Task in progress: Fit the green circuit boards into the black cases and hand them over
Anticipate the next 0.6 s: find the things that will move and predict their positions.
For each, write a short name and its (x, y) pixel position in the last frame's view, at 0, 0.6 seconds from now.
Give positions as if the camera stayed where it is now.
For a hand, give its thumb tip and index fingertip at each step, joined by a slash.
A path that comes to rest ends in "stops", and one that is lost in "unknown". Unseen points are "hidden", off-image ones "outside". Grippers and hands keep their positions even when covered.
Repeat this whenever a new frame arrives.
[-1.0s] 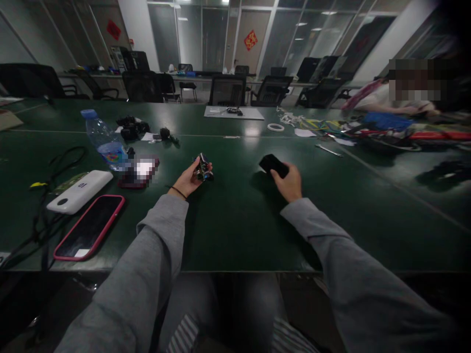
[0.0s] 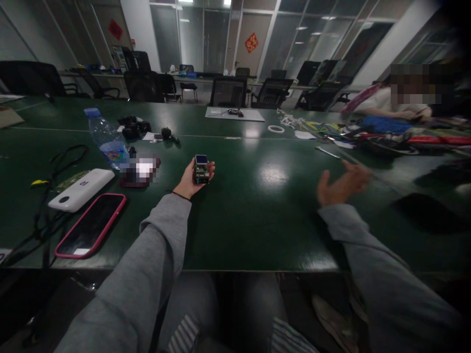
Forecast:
right hand: (308, 171)/(325, 159) (212, 174)/(207, 162)

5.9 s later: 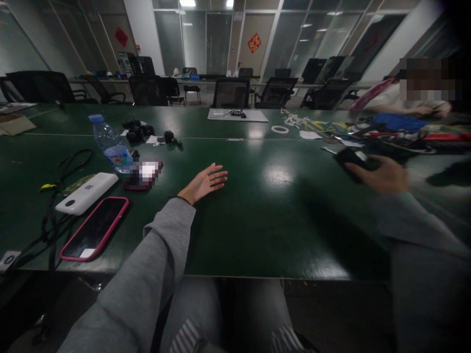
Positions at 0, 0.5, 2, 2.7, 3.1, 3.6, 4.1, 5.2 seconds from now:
black plastic case: hidden (218, 175) (217, 175) (220, 173) (234, 169) (220, 175) (222, 174) (234, 168)
left hand: (215, 164)/(223, 167) (221, 169)/(223, 169) (219, 166)/(219, 164) (220, 166)/(223, 166) (228, 170)/(229, 170) (218, 165)/(229, 167) (216, 164)/(227, 168) (217, 169)/(215, 167)

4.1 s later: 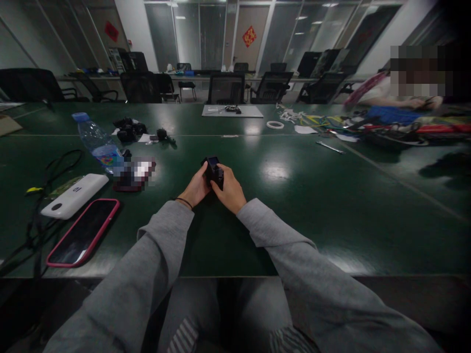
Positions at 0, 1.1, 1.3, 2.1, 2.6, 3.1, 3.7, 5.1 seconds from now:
black plastic case: (215, 172) (228, 166) (227, 168) (226, 171) (226, 172) (225, 171) (226, 171) (219, 167)
left hand: (208, 162)/(220, 166) (210, 167)/(208, 166) stops
right hand: (213, 182)/(217, 165) (228, 174)/(233, 160) (227, 175)/(232, 162) (228, 171)/(232, 165) (233, 169)/(234, 167) (223, 173)/(232, 167) (222, 179)/(233, 166) (219, 173)/(224, 164)

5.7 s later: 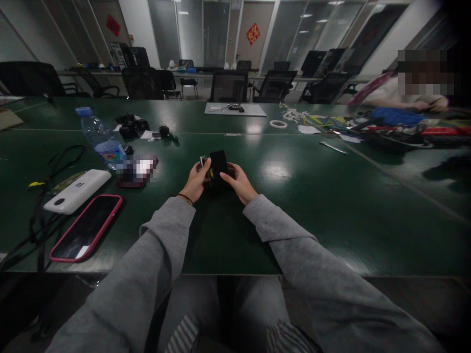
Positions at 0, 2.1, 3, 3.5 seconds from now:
black plastic case: (219, 167) (238, 169) stops
right hand: (221, 173)/(225, 163) (208, 183)/(217, 161) unknown

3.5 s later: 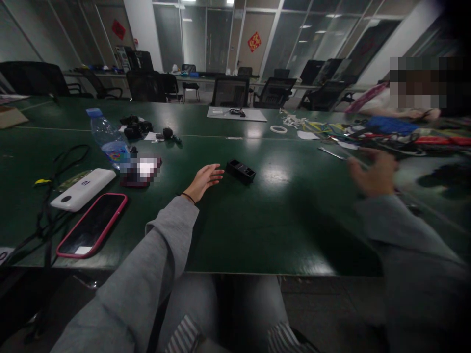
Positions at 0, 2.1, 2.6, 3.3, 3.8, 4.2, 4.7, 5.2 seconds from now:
black plastic case: (241, 172) hidden hidden (272, 169) (229, 170) (228, 171) (224, 166) (223, 172)
left hand: (216, 165)/(220, 166) (219, 169)/(222, 171) (219, 169)/(222, 170) (219, 169)/(220, 170) (224, 164)/(226, 169) (225, 168)/(223, 168) (224, 168)/(215, 161) (220, 163)/(218, 161)

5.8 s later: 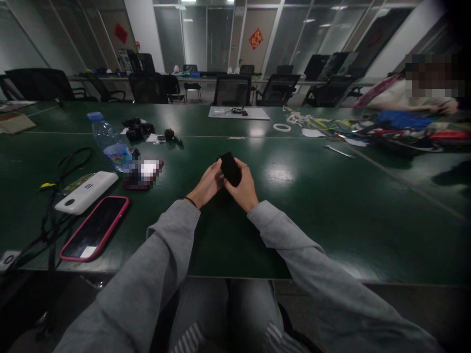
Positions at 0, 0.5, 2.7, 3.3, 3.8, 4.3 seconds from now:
black plastic case: (230, 169) (216, 174) (212, 174) (232, 156) (224, 169) (224, 168)
left hand: (220, 159)/(225, 163) (203, 157)/(224, 167) (200, 157)/(223, 165) (197, 157)/(216, 163) (203, 158)/(217, 164) (202, 156)/(218, 163)
right hand: (223, 182)/(230, 161) (214, 187)/(216, 169) (203, 182)/(207, 171) (230, 168)/(242, 148) (224, 173)/(228, 164) (224, 172)/(229, 159)

